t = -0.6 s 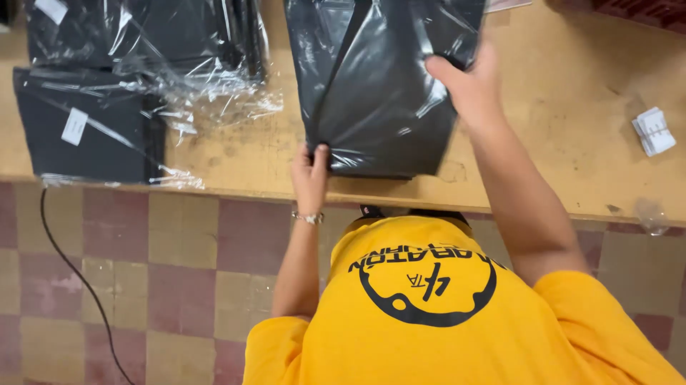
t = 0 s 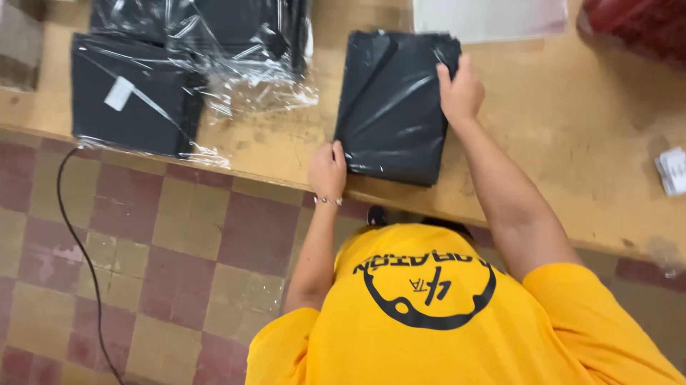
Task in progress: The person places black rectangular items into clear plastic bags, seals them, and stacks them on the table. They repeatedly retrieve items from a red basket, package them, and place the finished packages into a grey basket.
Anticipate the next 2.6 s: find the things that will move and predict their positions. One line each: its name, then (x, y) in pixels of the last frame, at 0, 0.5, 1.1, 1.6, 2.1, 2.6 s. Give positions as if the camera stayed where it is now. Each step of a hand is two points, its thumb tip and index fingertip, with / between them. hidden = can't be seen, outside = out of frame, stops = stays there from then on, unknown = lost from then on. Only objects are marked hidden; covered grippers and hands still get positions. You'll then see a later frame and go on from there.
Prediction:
left hand: (336, 142)/(334, 160) (357, 172)/(336, 133) (335, 153)/(342, 142) (323, 143)/(330, 137) (342, 142)/(332, 121) (353, 169)/(342, 150)
right hand: (441, 64)/(458, 65) (412, 179)/(401, 157) (426, 174)/(415, 149) (423, 180)/(437, 150) (424, 182)/(433, 149) (429, 166)/(446, 158)

